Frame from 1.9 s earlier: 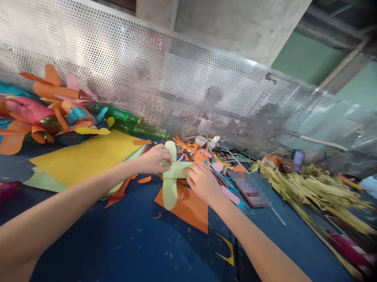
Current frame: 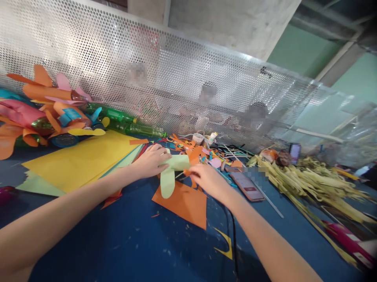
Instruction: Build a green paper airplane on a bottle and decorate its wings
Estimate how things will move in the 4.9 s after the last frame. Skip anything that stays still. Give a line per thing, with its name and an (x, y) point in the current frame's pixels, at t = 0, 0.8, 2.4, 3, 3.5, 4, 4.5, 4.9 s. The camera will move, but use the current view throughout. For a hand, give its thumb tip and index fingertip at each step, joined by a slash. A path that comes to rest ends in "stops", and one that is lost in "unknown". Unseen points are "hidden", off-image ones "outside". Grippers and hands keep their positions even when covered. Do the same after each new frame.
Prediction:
left hand: (169, 165)/(171, 158) (169, 169)/(172, 160) (156, 160)/(154, 153) (157, 162)/(156, 152) stops
right hand: (193, 174)/(190, 177) (208, 181)/(214, 180) (225, 171)/(224, 171) (216, 176)/(211, 170) (226, 170)/(222, 166) (218, 172)/(217, 174) (219, 158)/(219, 155) (216, 154)/(216, 152)

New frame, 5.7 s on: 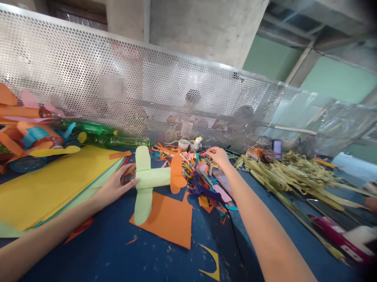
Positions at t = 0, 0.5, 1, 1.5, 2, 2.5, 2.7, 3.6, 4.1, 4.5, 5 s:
pink pen: hidden (198, 200) (173, 222) (176, 217) (176, 222) (176, 223) (174, 220) (178, 210) (174, 211) (174, 212) (174, 215)
left hand: (138, 178)/(134, 165) (127, 171)/(124, 155) (158, 221)/(162, 215) (160, 220)/(160, 221) (160, 224)/(159, 228) (161, 225)/(158, 229) (160, 226)/(158, 219) (142, 188)/(141, 176) (135, 169)/(130, 161) (137, 173)/(134, 164) (140, 179)/(139, 165)
right hand: (207, 150)/(207, 149) (187, 181)/(179, 180) (171, 205)/(164, 214) (163, 214)/(169, 217) (162, 220)/(170, 220) (163, 221)/(171, 222) (169, 214)/(175, 219) (177, 200)/(177, 207) (177, 200)/(175, 209) (176, 201)/(174, 210) (175, 202)/(172, 212)

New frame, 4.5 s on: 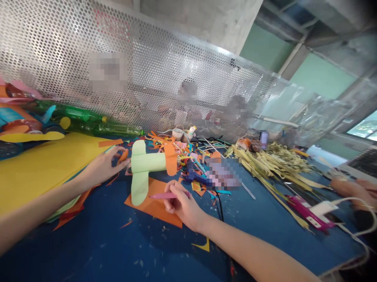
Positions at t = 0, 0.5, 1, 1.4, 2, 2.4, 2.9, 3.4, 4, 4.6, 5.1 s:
green paper and bottle airplane with orange tail: (150, 162) (151, 165) (153, 167) (155, 169) (154, 173) stops
pink pen: (169, 196) (169, 198) (162, 212) (162, 211) (169, 206) (166, 195) (164, 198) (172, 195) (168, 202) (169, 197) (169, 199)
left hand: (130, 160)/(126, 151) (133, 166)/(132, 153) (136, 167)/(133, 154) (132, 168)/(133, 155) (146, 218)/(148, 207) (151, 241)/(151, 218) (152, 239)/(153, 218) (152, 241)/(157, 214) (152, 241)/(157, 219) stops
right hand: (171, 185)/(169, 193) (170, 186)/(167, 196) (154, 222)/(144, 216) (154, 220)/(149, 217) (162, 205)/(155, 199) (157, 189)/(165, 194) (153, 194)/(161, 198) (163, 188)/(170, 195) (158, 197)/(165, 203) (159, 193)/(167, 197) (159, 195)/(167, 199)

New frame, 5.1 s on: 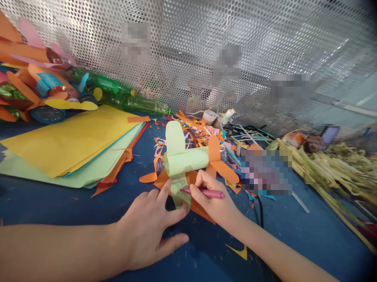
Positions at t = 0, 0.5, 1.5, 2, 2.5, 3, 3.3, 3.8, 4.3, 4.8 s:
pink pen: (204, 193) (197, 190) (202, 184) (202, 184) (202, 185) (202, 184) (203, 185) (203, 185) (203, 184) (199, 188)
right hand: (191, 185)/(201, 192) (184, 184)/(192, 189) (193, 175)/(200, 185) (193, 175)/(200, 185) (193, 176)/(200, 185) (193, 175)/(201, 184) (194, 175)/(201, 184) (193, 176)/(200, 185) (195, 174)/(202, 184) (190, 181)/(196, 188)

